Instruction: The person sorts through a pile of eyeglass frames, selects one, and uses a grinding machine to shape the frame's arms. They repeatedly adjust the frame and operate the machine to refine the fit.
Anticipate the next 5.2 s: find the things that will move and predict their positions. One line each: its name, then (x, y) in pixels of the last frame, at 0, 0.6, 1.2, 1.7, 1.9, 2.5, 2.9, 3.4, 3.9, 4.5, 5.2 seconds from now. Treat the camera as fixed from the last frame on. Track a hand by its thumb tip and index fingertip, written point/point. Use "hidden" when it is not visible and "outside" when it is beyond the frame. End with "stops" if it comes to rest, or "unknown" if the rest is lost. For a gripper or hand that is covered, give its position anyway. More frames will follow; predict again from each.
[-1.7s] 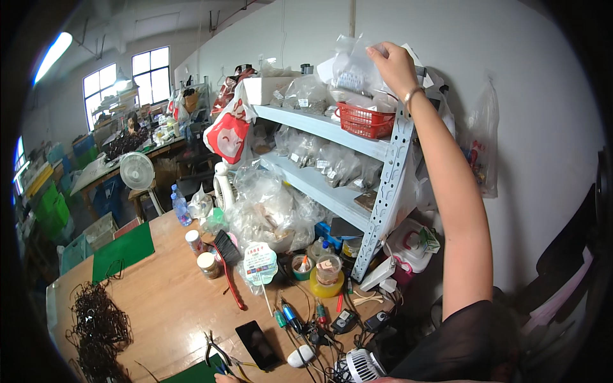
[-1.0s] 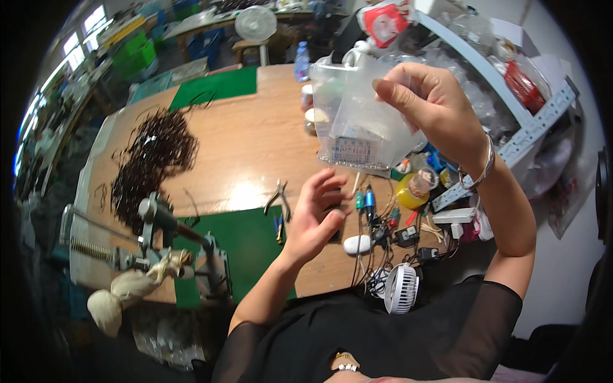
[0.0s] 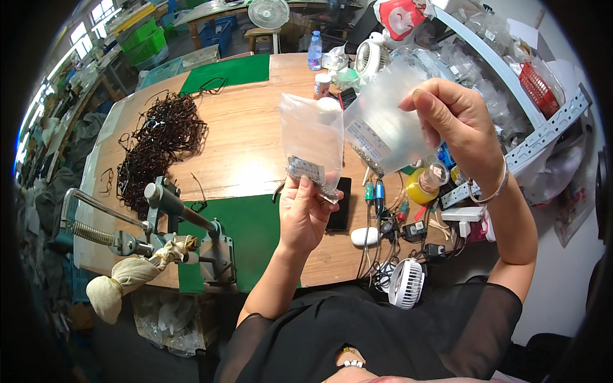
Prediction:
small clear zip bag of metal rivets: (385, 124) (327, 186) (273, 250) stops
larger clear labelled bag of metal parts: (312, 146) (273, 167) (302, 264) (336, 220) (467, 127) (528, 65) hidden hidden hidden hidden hidden
small blue-handled screwdrivers: (286, 216) (286, 216) (286, 216) (286, 216) (286, 216) (286, 216) (286, 216) (288, 210) (354, 320) hidden hidden
left hand: (300, 178)/(310, 167) (267, 201)/(267, 184) (290, 277)/(289, 265) (341, 240)/(340, 227) (357, 244)/(359, 235) (302, 262)/(297, 256) (273, 273)/(266, 269) (272, 266)/(263, 258) (258, 267)/(253, 258) (310, 293)/(305, 283) (325, 302)/(321, 291)
right hand: (417, 99)/(404, 112) (340, 171)/(341, 179) (289, 251)/(289, 246) (352, 231)/(344, 221) (479, 138)/(471, 138) (533, 66)/(533, 68) (418, 122)/(410, 113) (285, 216)/(296, 210) (350, 325)/(355, 320) (403, 264)/(396, 264) (391, 263)/(396, 264)

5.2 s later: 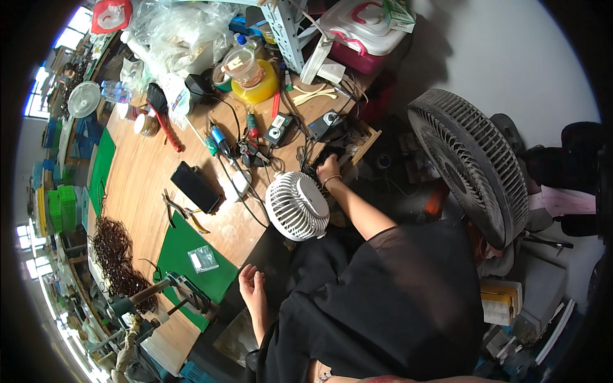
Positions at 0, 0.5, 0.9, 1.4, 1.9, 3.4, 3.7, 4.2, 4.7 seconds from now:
small clear zip bag of metal rivets: (202, 259) (202, 259) (202, 259) (202, 259) (210, 255) (203, 205) (207, 190) (204, 232) (207, 239)
wooden chair with dark cushion: hidden hidden hidden (327, 341) (327, 341) (329, 338) (336, 339) (319, 327) (297, 376)
left hand: (257, 273)/(250, 265) (267, 281)/(258, 275) (275, 292)/(267, 288) (264, 300)/(259, 296) (265, 333)/(263, 331) (321, 316)/(317, 315) (334, 323)/(332, 318) (321, 317)/(319, 315) (261, 299)/(261, 298)
right hand: (319, 164)/(326, 160) (339, 161)/(339, 164) (348, 150)/(349, 153) (280, 257)/(282, 253) (201, 248)/(197, 237) (196, 194)/(192, 194) (183, 181)/(187, 180) (195, 219)/(196, 216) (194, 222)/(198, 219)

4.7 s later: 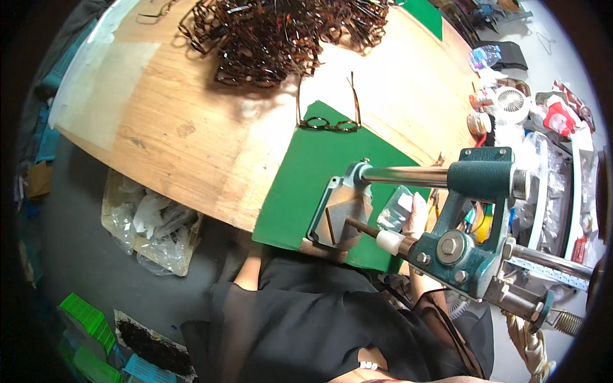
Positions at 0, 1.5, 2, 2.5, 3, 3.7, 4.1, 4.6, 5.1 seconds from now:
small clear zip bag of metal rivets: (397, 209) (392, 205) (392, 206) (392, 208) hidden hidden hidden (395, 193) (395, 193)
round tortoiseshell eyeglass frame: (330, 124) (318, 197) (310, 201) (313, 207) (323, 217) (340, 228) (333, 228) (314, 222) (318, 217)
left hand: (265, 243)/(259, 238) (312, 211)/(301, 198) (312, 224)/(301, 189) (318, 226)/(305, 193) (327, 255)/(315, 204) (341, 270)/(332, 218) (337, 270)/(326, 220) (326, 259)/(308, 210) (327, 255)/(312, 208)
right hand: (415, 194)/(413, 193) (379, 230)/(388, 223) (404, 200)/(405, 203) (411, 201)/(410, 200) (393, 204)/(409, 198) (373, 233)/(375, 232) (389, 229)/(391, 227) (424, 209)/(421, 217) (421, 212)/(421, 211)

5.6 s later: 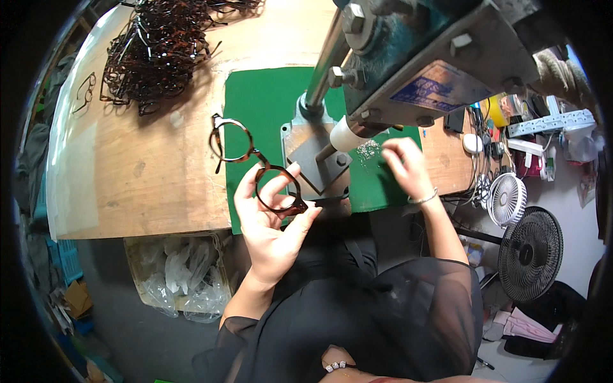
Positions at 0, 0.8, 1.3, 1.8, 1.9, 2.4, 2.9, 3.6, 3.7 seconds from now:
round tortoiseshell eyeglass frame: (256, 161) (270, 162) (274, 163) (280, 163) (281, 164) (286, 165) (298, 171) (309, 172) (309, 172)
left hand: (314, 211)/(257, 163) (323, 221)/(272, 170) (325, 223)/(273, 168) (329, 224)/(280, 168) (328, 227)/(280, 169) (327, 236)/(282, 172) (334, 243)/(292, 176) (339, 244)/(302, 179) (339, 245)/(301, 179)
right hand: (387, 152)/(390, 146) (372, 173)/(375, 170) (370, 171)/(373, 168) (375, 164)/(378, 165) (370, 169)/(373, 170) (325, 227)/(328, 220) (331, 237)/(332, 228) (337, 240)/(338, 230) (338, 240)/(338, 230)

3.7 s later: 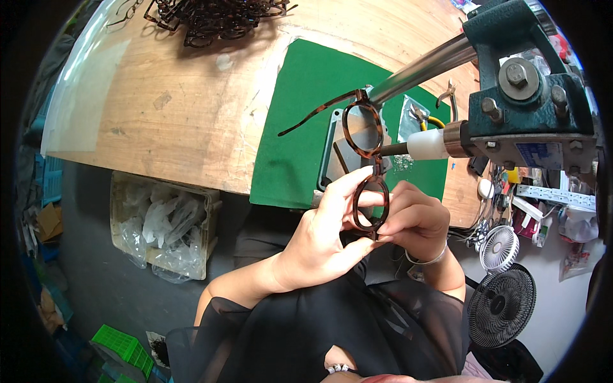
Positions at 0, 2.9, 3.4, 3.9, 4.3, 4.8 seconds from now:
round tortoiseshell eyeglass frame: (371, 165) (429, 89) (427, 89) (423, 89) (413, 96) (361, 134)
left hand: (374, 244)/(364, 169) (439, 166)/(426, 96) (437, 165)/(424, 97) (438, 163)/(421, 95) (433, 178)/(409, 103) (383, 206)/(360, 140)

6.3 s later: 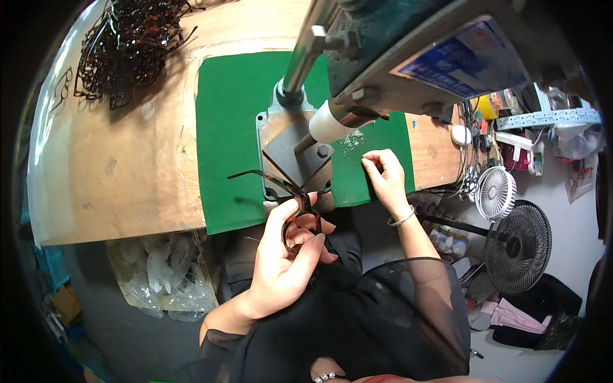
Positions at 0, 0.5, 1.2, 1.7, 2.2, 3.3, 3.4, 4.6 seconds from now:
round tortoiseshell eyeglass frame: (303, 230) (310, 234) (309, 249) (313, 250) (306, 240) (343, 184) (345, 185) (252, 265)
left hand: (318, 240)/(307, 192) (319, 241)/(316, 201) (317, 261)/(315, 220) (321, 265)/(320, 222) (319, 241)/(315, 191) (364, 149)/(336, 113) (362, 150)/(334, 115) (252, 233)/(275, 183)
right hand: (366, 160)/(368, 159) (351, 172)/(357, 169) (312, 228)/(319, 216) (320, 225)/(319, 216) (357, 183)/(357, 171) unknown

